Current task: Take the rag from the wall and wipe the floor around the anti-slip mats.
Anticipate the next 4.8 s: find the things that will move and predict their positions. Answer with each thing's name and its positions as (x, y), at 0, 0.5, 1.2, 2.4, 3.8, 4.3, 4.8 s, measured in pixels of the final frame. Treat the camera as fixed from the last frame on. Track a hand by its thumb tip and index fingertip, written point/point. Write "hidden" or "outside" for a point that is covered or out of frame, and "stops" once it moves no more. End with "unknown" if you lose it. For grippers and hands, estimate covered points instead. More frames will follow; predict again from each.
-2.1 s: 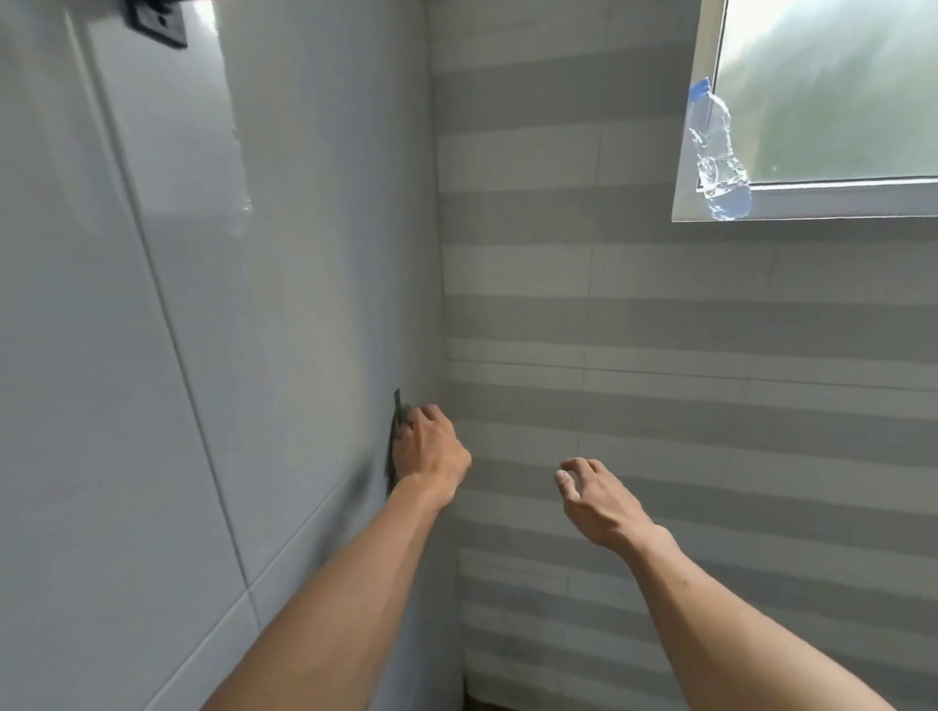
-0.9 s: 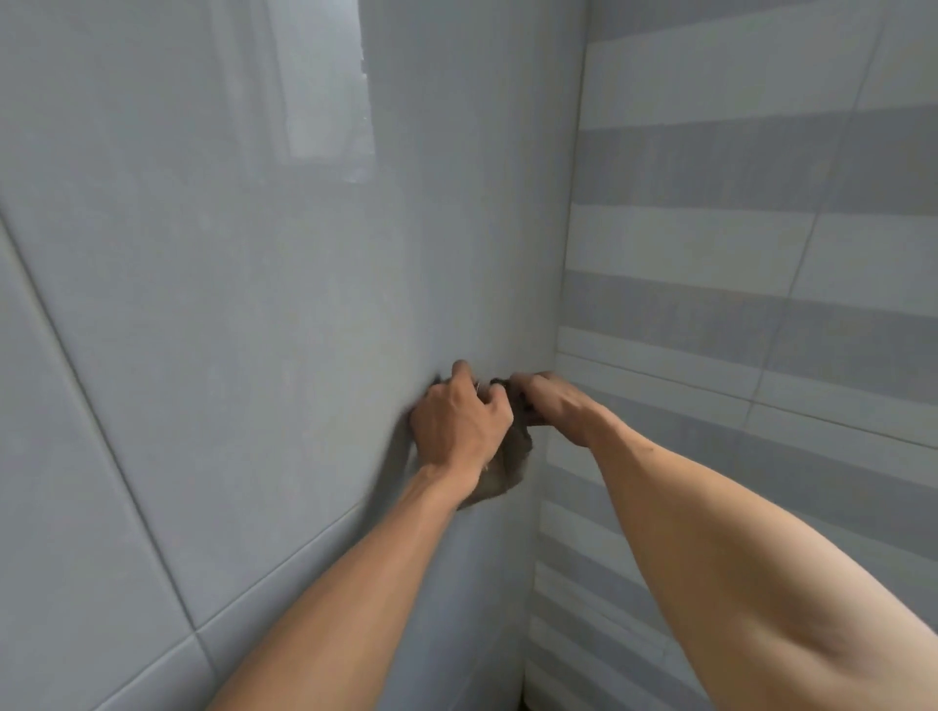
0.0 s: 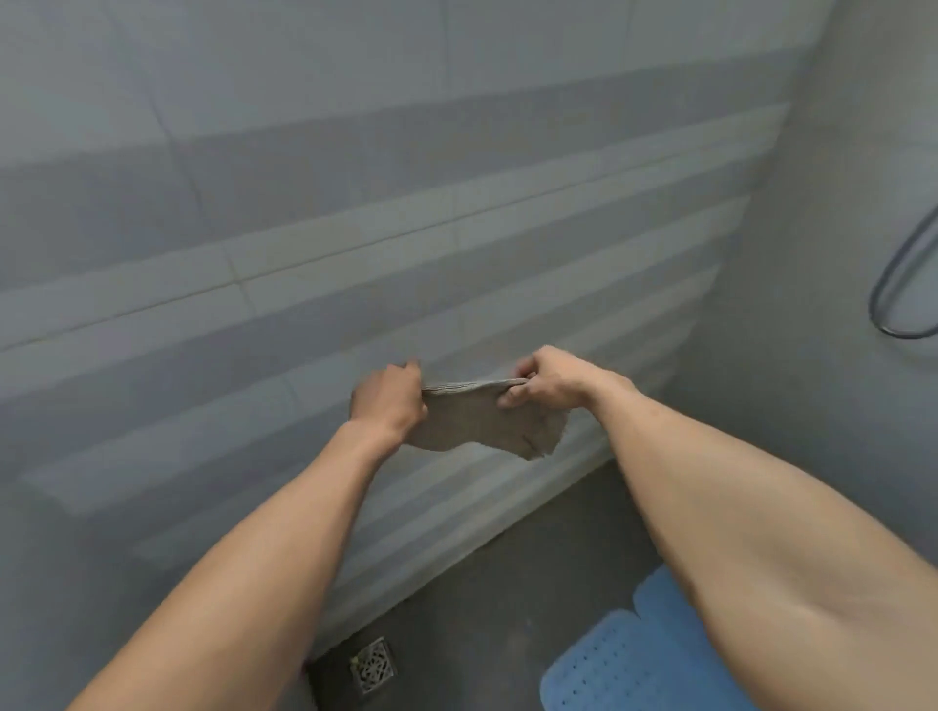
brown rag: (479, 416) (624, 527) (532, 624) (553, 602) (634, 533) (633, 530) (660, 513)
left hand: (406, 394)/(407, 381) (564, 490)/(570, 486) (509, 594)/(507, 588) (548, 588)/(546, 566) (629, 517)/(626, 502) (629, 517)/(625, 501) (657, 502)/(652, 487)
right hand: (499, 406)/(513, 402) (664, 535)/(665, 535) (555, 636)/(554, 643) (564, 603)/(576, 587) (643, 534)/(655, 522) (639, 538)/(643, 526) (667, 519)/(671, 507)

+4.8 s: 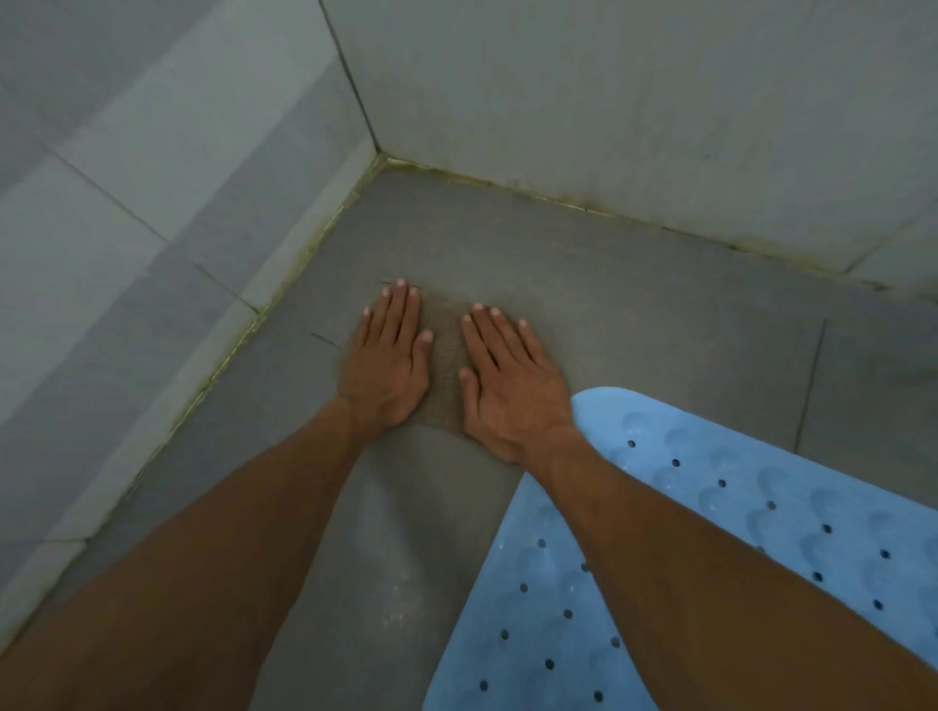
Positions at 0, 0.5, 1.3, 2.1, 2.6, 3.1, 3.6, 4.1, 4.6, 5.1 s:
brown rag: (444, 364) (573, 294) (896, 407) outside outside outside outside outside outside outside
left hand: (425, 333)/(410, 291) (552, 267)/(534, 229) (857, 357)/(810, 305) outside outside outside outside outside outside unknown
right hand: (468, 371)/(475, 323) (599, 300)/(603, 252) outside/(926, 359) outside outside outside outside outside outside unknown

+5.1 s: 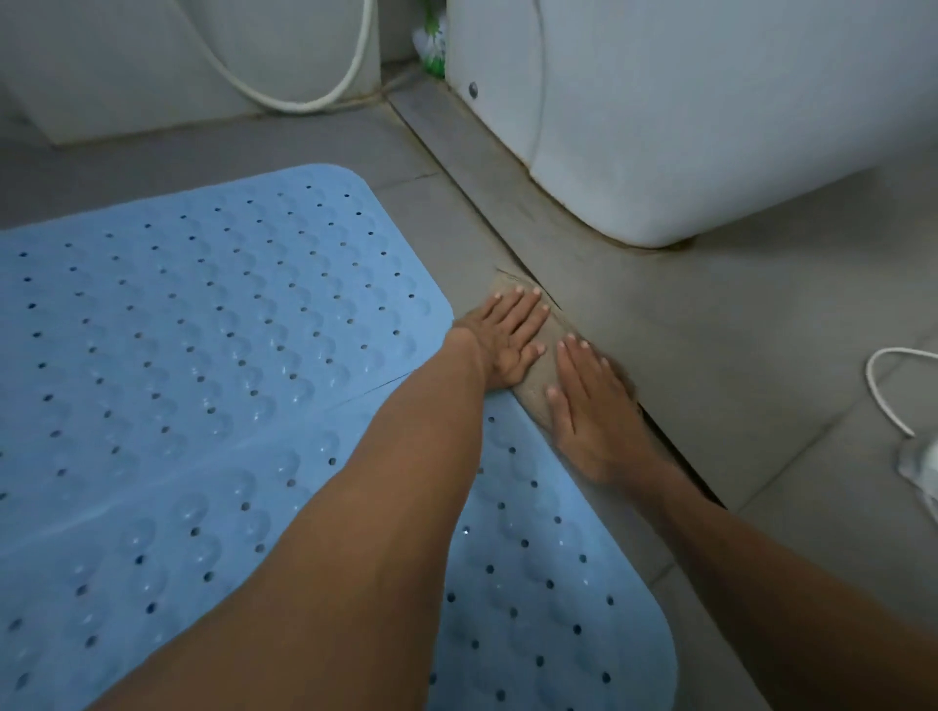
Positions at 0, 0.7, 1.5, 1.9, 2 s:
brown rag: (545, 359) (726, 611) outside outside outside
left hand: (542, 338)/(540, 299) (720, 595)/(724, 526) (768, 706)/(781, 630) outside outside
right hand: (554, 390)/(563, 349) (747, 667)/(757, 600) outside/(821, 702) outside outside

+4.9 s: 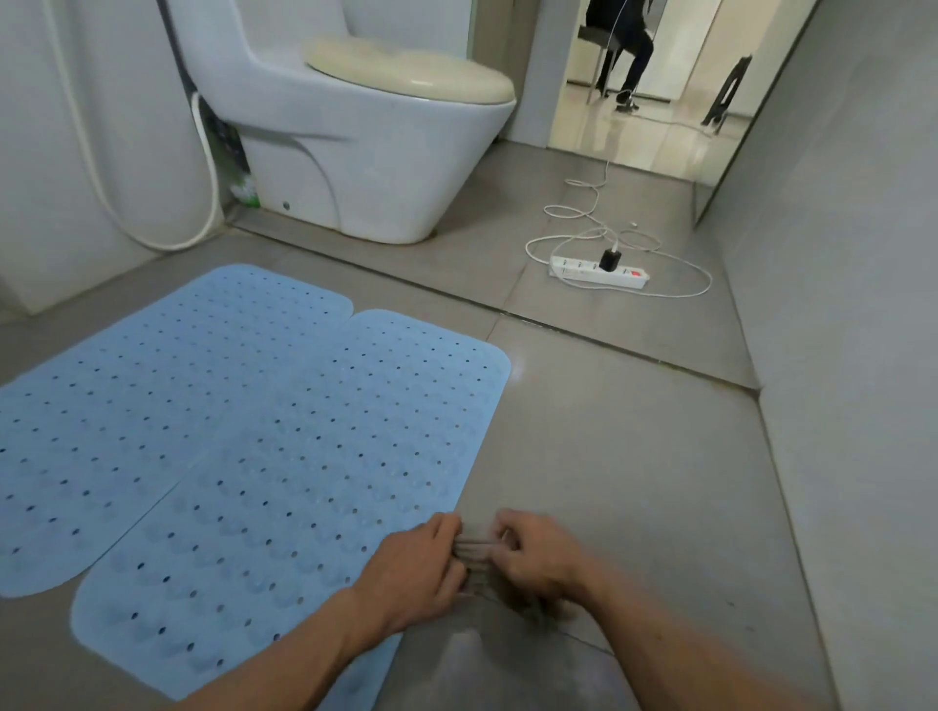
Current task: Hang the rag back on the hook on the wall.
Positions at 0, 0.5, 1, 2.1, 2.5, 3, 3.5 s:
brown rag: (482, 564) (526, 365) (640, 94) outside hidden hidden hidden
left hand: (462, 562)/(456, 546) (518, 363)/(503, 348) (593, 54)/(571, 70) outside unknown
right hand: (494, 551)/(496, 550) (553, 384)/(532, 364) (665, 86)/(620, 103) outside unknown

